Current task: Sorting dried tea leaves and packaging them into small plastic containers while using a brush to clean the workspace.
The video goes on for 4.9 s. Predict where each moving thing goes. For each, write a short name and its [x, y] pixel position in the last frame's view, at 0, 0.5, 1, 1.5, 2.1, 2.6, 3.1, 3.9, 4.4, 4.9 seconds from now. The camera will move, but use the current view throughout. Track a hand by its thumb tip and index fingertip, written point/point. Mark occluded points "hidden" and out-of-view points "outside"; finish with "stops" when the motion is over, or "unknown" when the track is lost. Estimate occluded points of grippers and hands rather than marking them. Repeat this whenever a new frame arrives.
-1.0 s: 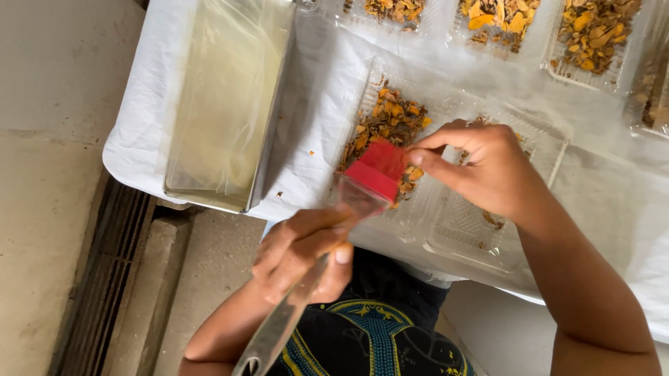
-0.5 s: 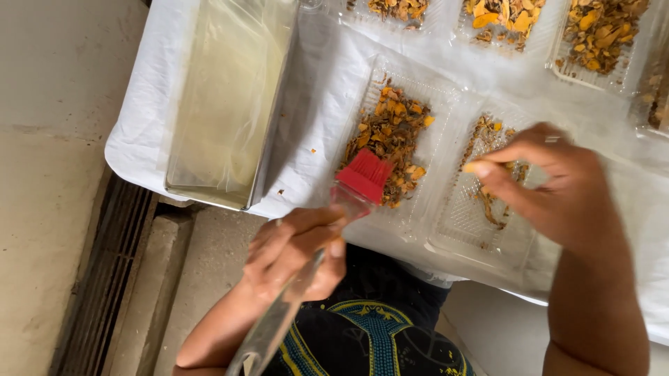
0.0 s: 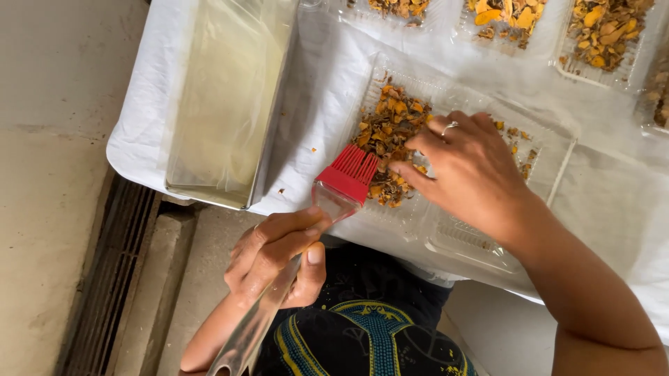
red silicone brush with clear handle: [314, 230] [351, 235] [326, 230] [320, 237] [333, 240] [339, 244] [311, 234] [362, 259] [322, 225] [311, 224]
orange dried leaf flake: hidden [419, 167] [489, 176] hidden hidden hidden hidden hidden hidden hidden
thin orange-brown dried leaf piece: hidden hidden hidden [397, 168] [403, 170] [458, 164] hidden hidden hidden hidden
left hand: [314, 246]/[314, 230] [368, 241]/[364, 232] [335, 240]/[335, 228] [332, 244]/[329, 230] [340, 256]/[341, 243] [350, 248]/[350, 236] [317, 248]/[315, 231] [370, 267]/[369, 256] [336, 236]/[328, 220] [321, 232]/[319, 215]
right hand: [395, 166]/[414, 145] [426, 158]/[419, 154] [499, 179]/[504, 180] [407, 165]/[416, 168] [409, 169]/[414, 169] [464, 167]/[461, 162] [406, 165]/[413, 142] [430, 190]/[433, 188] [486, 174]/[501, 148] [409, 164]/[414, 156]

